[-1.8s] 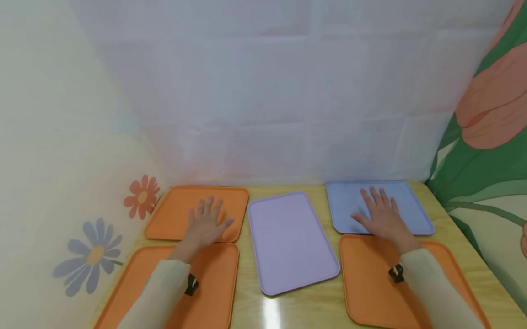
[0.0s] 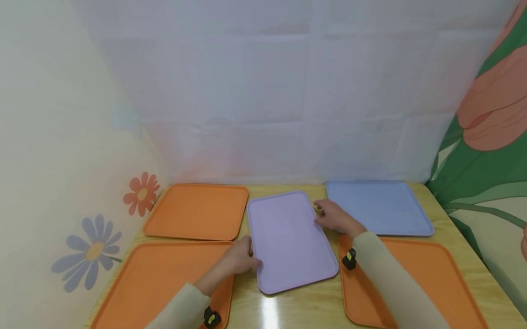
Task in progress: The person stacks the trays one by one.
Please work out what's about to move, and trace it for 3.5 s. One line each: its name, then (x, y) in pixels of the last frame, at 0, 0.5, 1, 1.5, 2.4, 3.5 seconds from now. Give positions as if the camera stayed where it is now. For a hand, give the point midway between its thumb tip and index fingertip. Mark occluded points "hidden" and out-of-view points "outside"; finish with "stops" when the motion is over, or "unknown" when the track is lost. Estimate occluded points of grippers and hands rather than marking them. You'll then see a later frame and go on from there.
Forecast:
left hand: (241, 253) (241, 254) (240, 248) (239, 243) stops
right hand: (297, 211) (299, 218) (305, 223) (308, 213) (365, 221) (415, 242)

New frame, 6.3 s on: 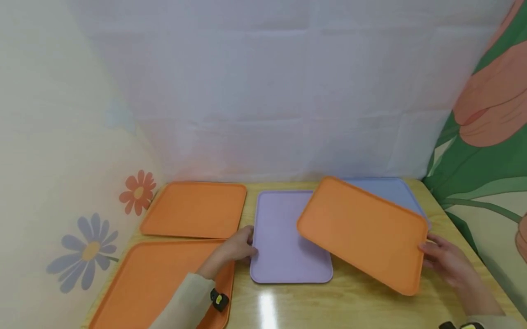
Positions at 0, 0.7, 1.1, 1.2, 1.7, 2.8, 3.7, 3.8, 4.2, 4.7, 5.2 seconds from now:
orange tray: (365, 233) (324, 216) (309, 214) (307, 213) (297, 212) (300, 238) (291, 234) (291, 234) (289, 234) (290, 234) hidden
left hand: (239, 239) (259, 222) (258, 219) (255, 217) (242, 212) (243, 221) stops
right hand: (400, 238) (353, 234) (336, 233) (333, 233) (328, 230) (317, 216) (307, 219) stops

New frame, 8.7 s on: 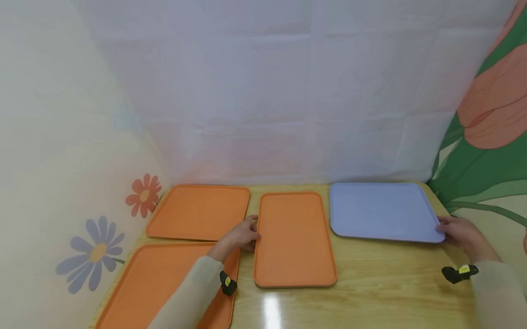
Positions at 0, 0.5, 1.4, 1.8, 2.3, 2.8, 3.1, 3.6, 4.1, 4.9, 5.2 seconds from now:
blue tray: hidden (377, 208) (329, 215) (322, 217) (314, 215) (307, 210) (305, 207) (306, 208) (308, 209) (305, 224) (304, 235)
left hand: (244, 225) (244, 223) (259, 214) (254, 218) (247, 217) (243, 217) (243, 215) (247, 219) (251, 221) (240, 213) (246, 214)

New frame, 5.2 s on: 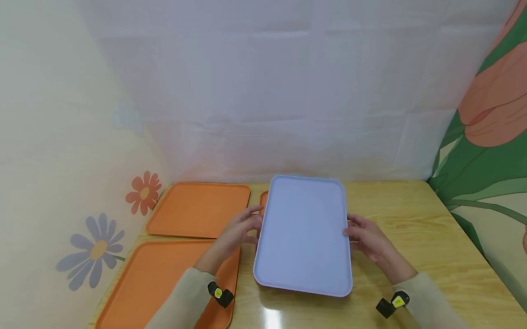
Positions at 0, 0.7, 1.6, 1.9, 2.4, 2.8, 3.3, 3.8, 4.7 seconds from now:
blue tray: (305, 233) (302, 235) (297, 232) (297, 231) (297, 230) (296, 229) (294, 231) stops
left hand: (247, 212) (248, 220) (245, 219) (245, 218) (246, 218) (244, 218) (243, 219) (241, 220) (234, 219)
right hand: (325, 221) (320, 220) (314, 219) (313, 219) (312, 218) (310, 218) stops

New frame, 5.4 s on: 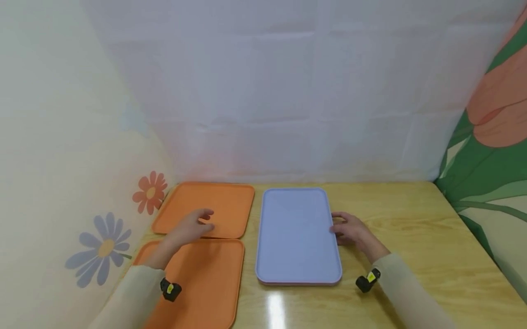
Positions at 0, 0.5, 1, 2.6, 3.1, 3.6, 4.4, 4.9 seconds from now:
orange tray: (179, 284) (179, 284) (179, 284) hidden (182, 268) (205, 250) (241, 223) (261, 214)
left hand: (199, 218) (167, 225) (147, 238) unknown
right hand: (313, 223) (313, 223) (312, 223) (312, 223) (312, 223) (316, 222) (312, 219) (296, 226)

